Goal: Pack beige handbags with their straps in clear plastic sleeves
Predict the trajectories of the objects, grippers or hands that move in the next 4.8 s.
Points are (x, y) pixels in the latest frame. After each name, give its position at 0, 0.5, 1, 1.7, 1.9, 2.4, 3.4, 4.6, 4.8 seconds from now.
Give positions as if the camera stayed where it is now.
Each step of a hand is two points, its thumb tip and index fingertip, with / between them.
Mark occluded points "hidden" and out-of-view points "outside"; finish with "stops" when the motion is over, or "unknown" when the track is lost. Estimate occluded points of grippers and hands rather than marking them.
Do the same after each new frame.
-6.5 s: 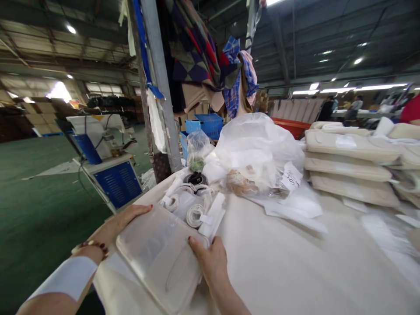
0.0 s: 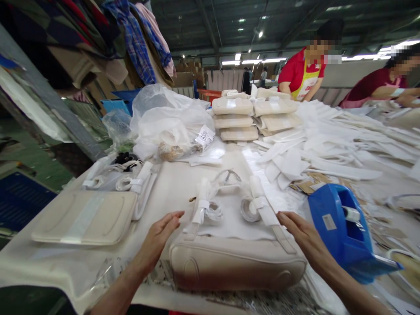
beige handbag with coiled straps: (235, 241) (234, 241) (229, 239) (229, 237) (230, 238) (228, 236) (225, 239) (226, 225) (232, 223)
left hand: (182, 218)/(186, 215) (191, 249)/(190, 232) (192, 238)/(188, 231) (197, 224)/(195, 227) (202, 225)/(199, 223) (205, 213)/(197, 211) (206, 216)/(197, 213) (233, 179)/(233, 183) (232, 182)/(232, 186)
right hand: (277, 213)/(272, 220) (288, 263)/(281, 225) (273, 240)/(272, 236) (257, 221)/(262, 236) (257, 221)/(266, 237) (252, 218)/(262, 235) (222, 226)/(221, 218) (225, 227)/(222, 216) (251, 238)/(243, 232)

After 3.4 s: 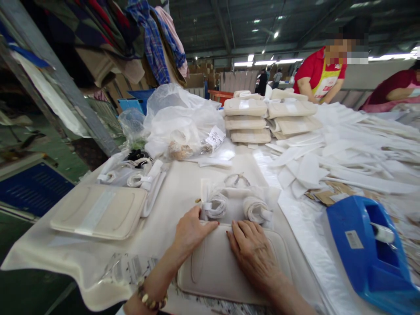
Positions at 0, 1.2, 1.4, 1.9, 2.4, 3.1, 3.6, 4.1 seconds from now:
beige handbag with coiled straps: (234, 245) (235, 229) (242, 229) (234, 228) (241, 205) (239, 203) (236, 218) (236, 225)
left hand: (215, 218)/(206, 214) (244, 182)/(244, 186) (243, 184)/(243, 189) (240, 182)/(242, 188) (241, 185)/(242, 189) (239, 183)/(241, 190) (238, 183)/(241, 188) (239, 180)/(241, 186)
right hand: (232, 231)/(231, 222) (234, 232)/(232, 220) (263, 248)/(255, 240) outside (285, 219)/(287, 209) (287, 210)/(280, 208) (283, 209)/(280, 212) (280, 220)/(276, 219)

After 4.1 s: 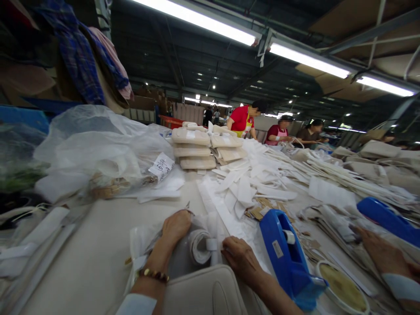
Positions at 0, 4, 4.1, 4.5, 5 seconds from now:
beige handbag with coiled straps: (184, 278) (201, 235) (202, 236) (202, 236) (192, 262)
left hand: (186, 215)/(189, 220) (194, 221)/(200, 224) unknown
right hand: (227, 251)/(223, 251) (198, 217)/(200, 217) (202, 220)/(201, 220) (202, 213)/(204, 217) (207, 211)/(203, 208)

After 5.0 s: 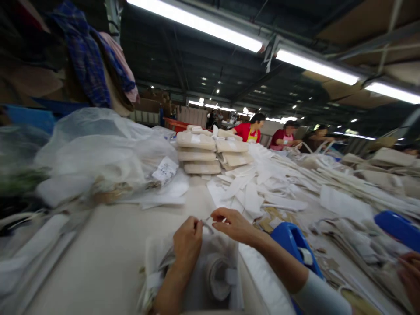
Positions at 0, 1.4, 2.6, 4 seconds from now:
beige handbag with coiled straps: (197, 287) (190, 308) outside outside
translucent white plastic strip: hidden (193, 232) (195, 225) (190, 297)
left hand: (198, 221)/(199, 228) (181, 213)/(186, 220) (185, 214)/(184, 210) outside/(179, 306)
right hand: (214, 225)/(209, 221) (198, 234)/(201, 240) (187, 229)/(191, 223) outside

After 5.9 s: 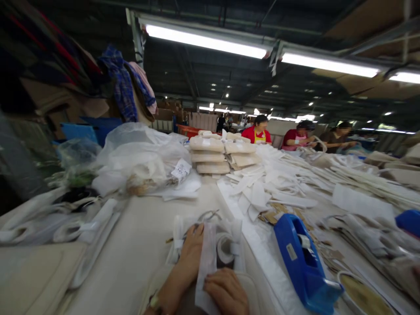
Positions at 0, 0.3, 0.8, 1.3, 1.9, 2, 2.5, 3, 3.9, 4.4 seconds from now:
translucent white plastic strip: hidden (207, 269) (200, 291) (198, 302) (200, 312) (201, 311) outside outside outside outside
left hand: (205, 244)/(216, 234) (210, 255)/(213, 248) (199, 246)/(206, 233) (198, 246)/(205, 230) (194, 309)/(209, 288) (194, 313)/(209, 291) outside/(208, 300) outside/(215, 296) outside/(212, 297) outside/(212, 296)

